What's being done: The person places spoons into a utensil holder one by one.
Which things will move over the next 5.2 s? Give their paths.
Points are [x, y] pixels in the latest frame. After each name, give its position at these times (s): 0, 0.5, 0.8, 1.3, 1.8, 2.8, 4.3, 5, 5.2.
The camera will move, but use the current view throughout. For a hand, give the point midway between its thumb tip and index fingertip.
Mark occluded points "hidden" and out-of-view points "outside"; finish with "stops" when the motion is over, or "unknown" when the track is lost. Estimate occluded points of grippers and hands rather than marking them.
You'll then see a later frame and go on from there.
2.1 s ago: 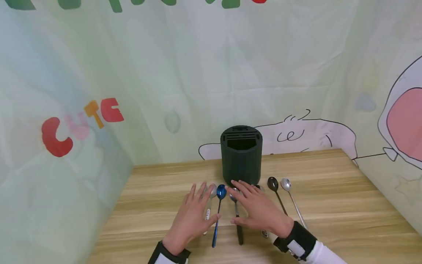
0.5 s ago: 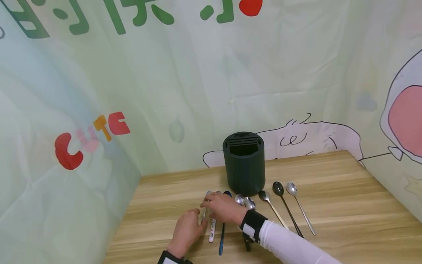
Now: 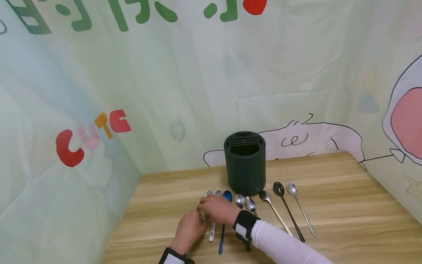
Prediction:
small silver spoon: [204, 212] [205, 212] [204, 211] [204, 212] [204, 211] [205, 198] [216, 192] [225, 181] [228, 174]
left hand: [195, 221] [194, 222] [193, 223] [193, 224] [195, 222] [199, 208] [208, 201] [221, 188] [223, 181]
right hand: [194, 212] [197, 213] [197, 214] [197, 215] [198, 213] [198, 192] [208, 186] [218, 177] [220, 170]

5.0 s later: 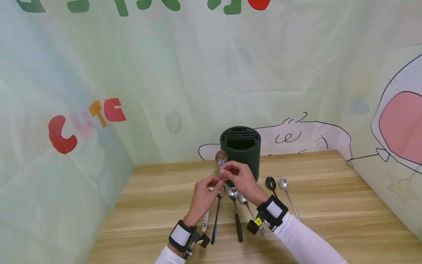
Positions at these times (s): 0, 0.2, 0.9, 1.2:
small silver spoon: [221, 174] [224, 167] [231, 148] [234, 141]
left hand: [216, 182] [219, 174] [225, 155] [227, 147]
right hand: [213, 171] [216, 164] [223, 146] [225, 138]

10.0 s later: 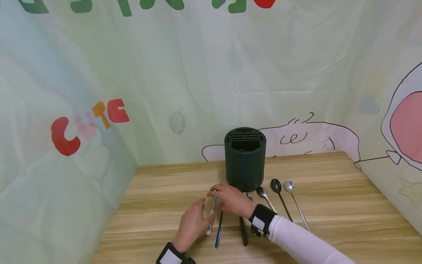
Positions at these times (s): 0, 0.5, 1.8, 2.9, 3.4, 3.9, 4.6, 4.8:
spoon with white patterned handle: [212, 210] [212, 210] [212, 210] [212, 192] [215, 189] [220, 185] [233, 178] [237, 178]
left hand: [202, 206] [203, 215] [203, 219] [204, 204] [207, 204] [211, 200] [225, 182] [229, 180]
right hand: [205, 200] [204, 210] [204, 212] [209, 183] [208, 182] [212, 180] [224, 171] [227, 170]

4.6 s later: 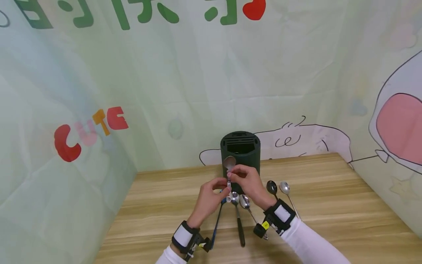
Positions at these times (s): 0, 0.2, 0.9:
spoon with white patterned handle: [229, 180] [233, 179] [242, 159]
left hand: [222, 183] [225, 181] [235, 163]
right hand: [220, 173] [223, 172] [234, 153]

